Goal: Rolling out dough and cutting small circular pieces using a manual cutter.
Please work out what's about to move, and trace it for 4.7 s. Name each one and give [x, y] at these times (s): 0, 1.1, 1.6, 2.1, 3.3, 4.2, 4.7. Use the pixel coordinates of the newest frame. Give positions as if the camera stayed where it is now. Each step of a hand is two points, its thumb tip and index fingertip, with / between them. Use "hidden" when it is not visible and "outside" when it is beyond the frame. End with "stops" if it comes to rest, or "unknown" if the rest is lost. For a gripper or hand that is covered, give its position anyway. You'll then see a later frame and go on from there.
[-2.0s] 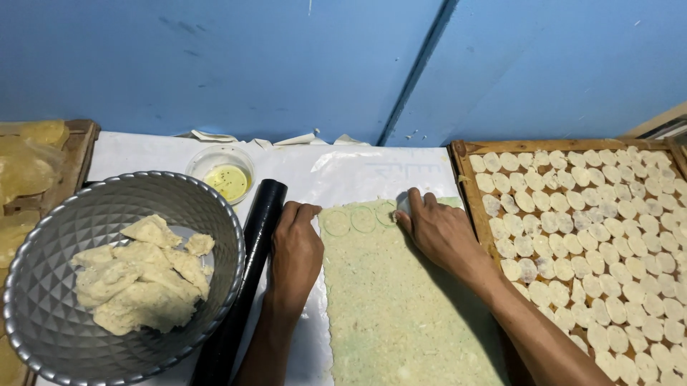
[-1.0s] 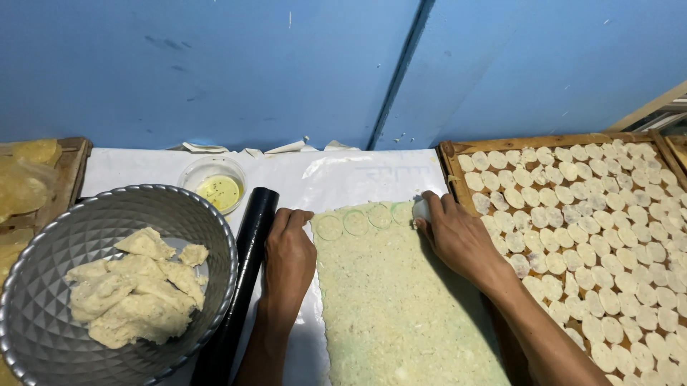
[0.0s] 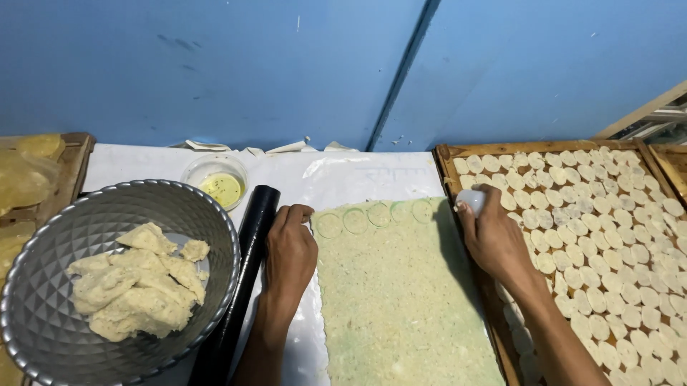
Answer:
small translucent round cutter: [470, 202] [441, 201] [462, 200] [464, 199] [420, 191] [446, 212] [442, 221]
green mat with rolled dough sheet: [399, 302] [399, 299] [397, 299] [392, 293] [390, 291] [391, 300] [391, 301]
left hand: [296, 227]/[311, 216] [305, 218]/[311, 208] [306, 215]/[312, 212] [293, 210]/[297, 208] [297, 207]/[297, 208] [287, 211]/[282, 188] [287, 206]/[279, 179]
right hand: [460, 209]/[473, 197] [438, 188]/[446, 186] [486, 179]/[457, 190] [456, 204]/[475, 192] [415, 198]/[432, 195] [446, 214]/[445, 209] [443, 220]/[443, 216]

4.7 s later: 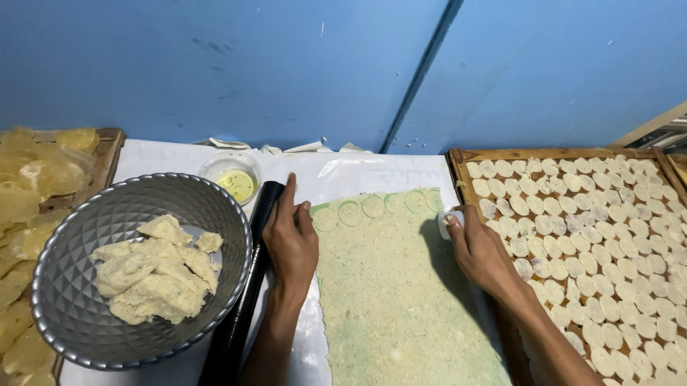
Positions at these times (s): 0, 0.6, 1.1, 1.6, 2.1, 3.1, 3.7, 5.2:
small translucent round cutter: [451, 223] [433, 231] [347, 251] [336, 247] [339, 247] [368, 249] [362, 243] [396, 251]
green mat with rolled dough sheet: [397, 296] [408, 302] [408, 309] stops
left hand: [300, 201]/[294, 175] [321, 219]/[331, 208] [317, 226]/[334, 211] [317, 227]/[333, 213] [320, 228]/[333, 214] [315, 224]/[332, 210] [316, 223]/[331, 212] [324, 215]/[326, 219]
right hand: [452, 222]/[452, 219] [424, 238]/[434, 225] [341, 265]/[352, 240] [334, 260]/[347, 242] [334, 262]/[347, 246] [361, 259]/[372, 239] [352, 255]/[370, 242] [390, 259]/[398, 239]

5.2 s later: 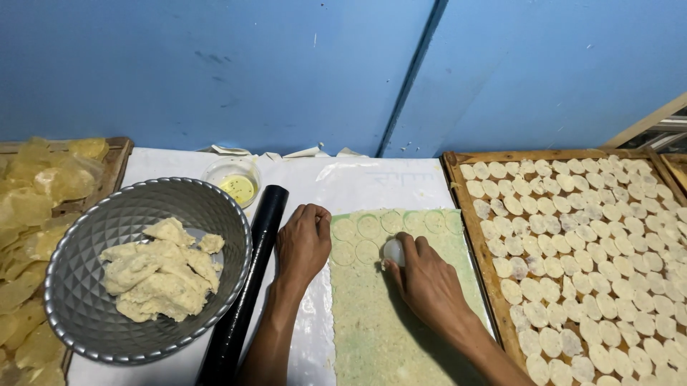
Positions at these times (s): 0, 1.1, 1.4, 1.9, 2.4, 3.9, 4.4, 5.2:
small translucent round cutter: [394, 252] [383, 241] [382, 241] [423, 243] [411, 246] [408, 240] [444, 251] [455, 248]
left hand: [323, 219]/[325, 222] [324, 220]/[325, 223] [325, 220]/[325, 223] [322, 220]/[323, 223] [323, 220]/[324, 223] [323, 220]/[323, 221] [326, 218]/[326, 220] [311, 215]/[303, 206]
right hand: [388, 260]/[396, 240] [377, 249]/[391, 238] [377, 251]/[389, 242] [418, 255]/[426, 239] [405, 256]/[415, 242] [399, 247]/[412, 242] [438, 266]/[449, 244] [448, 260]/[460, 242]

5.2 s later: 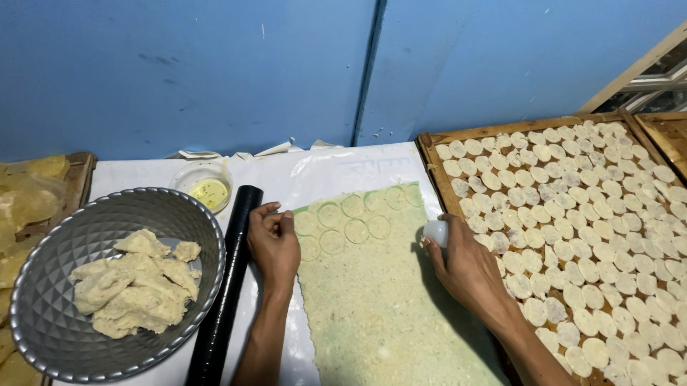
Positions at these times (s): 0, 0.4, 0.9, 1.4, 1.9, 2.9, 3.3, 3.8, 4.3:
small translucent round cutter: [435, 233] [401, 219] [391, 215] [389, 214] [423, 216] [404, 210] [401, 234] [306, 278] [301, 277]
left hand: [287, 215]/[278, 207] [282, 216]/[282, 213] [284, 217]/[282, 213] [283, 217]/[282, 213] [276, 216]/[273, 211] [273, 217]/[273, 213] [276, 215]/[283, 210] [280, 220]/[289, 211] [284, 223]/[289, 216]
right hand: [429, 245]/[440, 225] [398, 231]/[405, 211] [381, 223]/[397, 220] [382, 224]/[397, 221] [419, 226]/[427, 204] [396, 219]/[412, 215] [394, 249]/[402, 227] [300, 289]/[310, 269] [293, 290]/[308, 270]

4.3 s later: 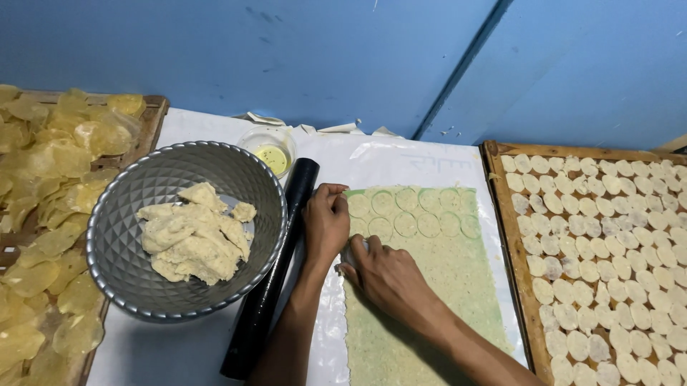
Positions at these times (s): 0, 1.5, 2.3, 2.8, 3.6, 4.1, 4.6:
small translucent round cutter: [350, 254] [388, 257] [376, 247] [377, 249] [384, 252] [411, 252] [405, 244]
right hand: [341, 265]/[357, 249] [382, 266]/[391, 242] [369, 256]/[384, 245] [373, 256]/[387, 243] [377, 259]/[386, 246] [404, 264]/[417, 247] [396, 252]/[412, 245]

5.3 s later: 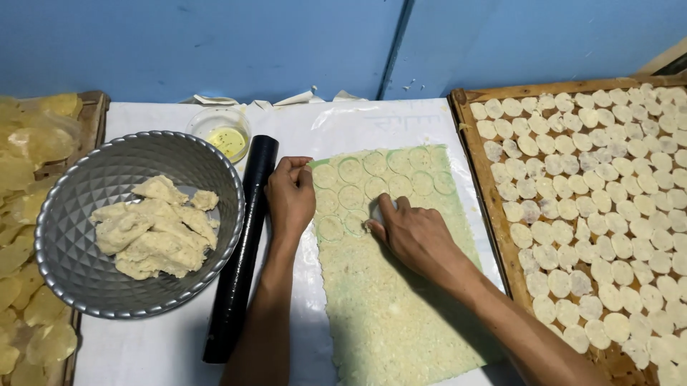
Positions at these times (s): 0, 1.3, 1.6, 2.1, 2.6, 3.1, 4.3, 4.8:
small translucent round cutter: [376, 212] [405, 208] [402, 206] [407, 213] [432, 211] [428, 207] [453, 207] [453, 207]
right hand: [369, 221]/[386, 211] [394, 212]/[415, 210] [395, 217]/[411, 211] [403, 223]/[410, 214] [428, 223]/[436, 205] [420, 216]/[434, 209] [446, 216]/[458, 203] [447, 214]/[460, 208]

